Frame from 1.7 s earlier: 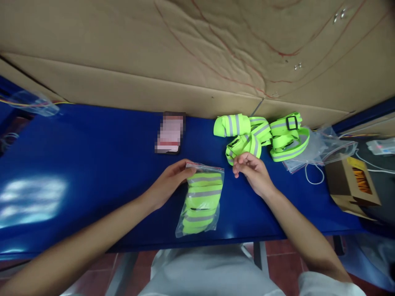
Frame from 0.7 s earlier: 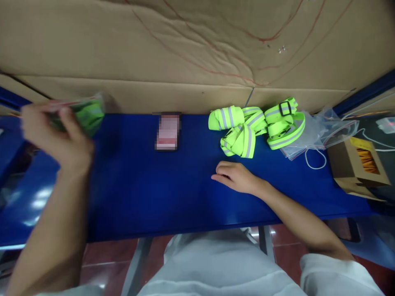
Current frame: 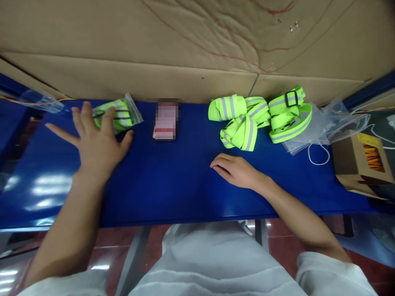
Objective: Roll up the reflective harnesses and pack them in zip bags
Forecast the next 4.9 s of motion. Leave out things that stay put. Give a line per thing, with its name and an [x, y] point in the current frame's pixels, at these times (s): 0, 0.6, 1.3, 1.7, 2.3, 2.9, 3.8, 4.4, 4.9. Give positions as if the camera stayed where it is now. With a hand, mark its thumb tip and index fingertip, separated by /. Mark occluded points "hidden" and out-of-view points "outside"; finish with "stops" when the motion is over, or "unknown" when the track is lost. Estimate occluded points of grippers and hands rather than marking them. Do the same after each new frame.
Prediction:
zip bag with rolled reflective harness: [115, 116] [118, 112] [121, 108] [120, 108] [117, 113] stops
bunch of clear zip bags: [316, 130] [316, 130] [310, 130] [215, 143] [216, 172] [212, 170] [202, 178] [202, 181] [208, 194]
clear zip bag: [346, 121] [346, 121] [346, 121] [346, 121] [332, 113] [323, 94] [208, 156] [209, 154] [228, 161]
right hand: [215, 169]/[210, 169] [305, 117]/[293, 124] [312, 122]/[315, 124] [242, 151]/[233, 139] [306, 117]/[342, 100] [329, 117]/[329, 114] [213, 182]/[212, 178] [211, 189]/[212, 181] [252, 137]/[246, 144]

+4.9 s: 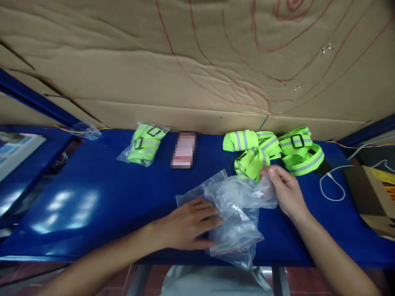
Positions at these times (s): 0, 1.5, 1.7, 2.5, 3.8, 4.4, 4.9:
bunch of clear zip bags: [225, 230] [77, 204] [80, 204] [92, 204] stops
clear zip bag: [244, 192] [234, 198] [232, 196] [222, 200] [238, 168] [235, 167] [218, 165]
left hand: [216, 249]/[227, 222] [87, 218]/[96, 186] [89, 231]/[103, 200] [232, 219]/[235, 192] [216, 187]/[213, 187] [218, 188]/[212, 188] [210, 184]/[205, 179]
right hand: [267, 170]/[261, 176] [246, 182]/[238, 182] [244, 185]/[237, 180] [231, 210]/[227, 199] [233, 201]/[230, 194] [233, 196]/[236, 200] [245, 186]/[235, 186]

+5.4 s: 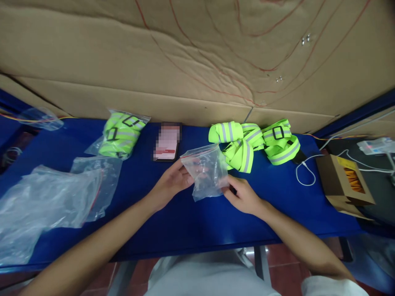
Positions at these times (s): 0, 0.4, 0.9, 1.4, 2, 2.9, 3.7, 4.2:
clear zip bag: [206, 171] [195, 167] [203, 192] [193, 186] [189, 182] [179, 182] [17, 207] hidden
neon reflective harness: [238, 156] [238, 156] [238, 156] [238, 156] [238, 156] [232, 157] [227, 164] [227, 164]
left hand: [193, 178]/[199, 161] [176, 171]/[180, 153] [203, 204]/[205, 202] [206, 197]/[205, 191] [210, 199]/[209, 180] [196, 192]/[201, 176] [82, 219]/[64, 202] unknown
right hand: [225, 188]/[219, 188] [222, 187]/[219, 176] [237, 173]/[233, 168] [225, 190]/[220, 185] [229, 181]/[223, 179] [234, 168]/[237, 149] [228, 174]/[230, 155] [228, 174]/[229, 155]

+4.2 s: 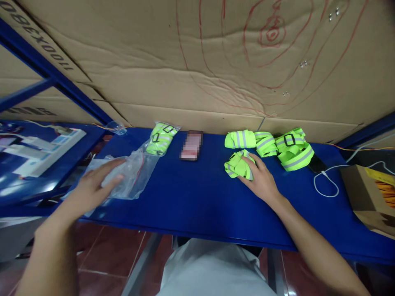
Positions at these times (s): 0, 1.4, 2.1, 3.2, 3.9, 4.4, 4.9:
neon reflective harness: [239, 165] [228, 179] [221, 185] [223, 195] [214, 186] [213, 191] [211, 189]
right hand: [240, 175]/[242, 158] [249, 159]/[234, 163] [239, 169]/[235, 167] [230, 177]/[223, 179] [235, 176]/[244, 157] [228, 186]/[223, 170] [261, 156]/[262, 155]

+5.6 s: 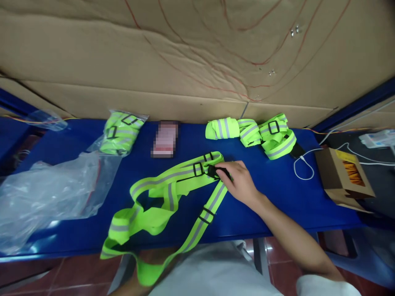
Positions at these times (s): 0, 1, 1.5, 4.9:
right hand: [220, 172]/[216, 168] [226, 169]/[225, 162] [226, 172]/[216, 165] [280, 193]/[278, 177]

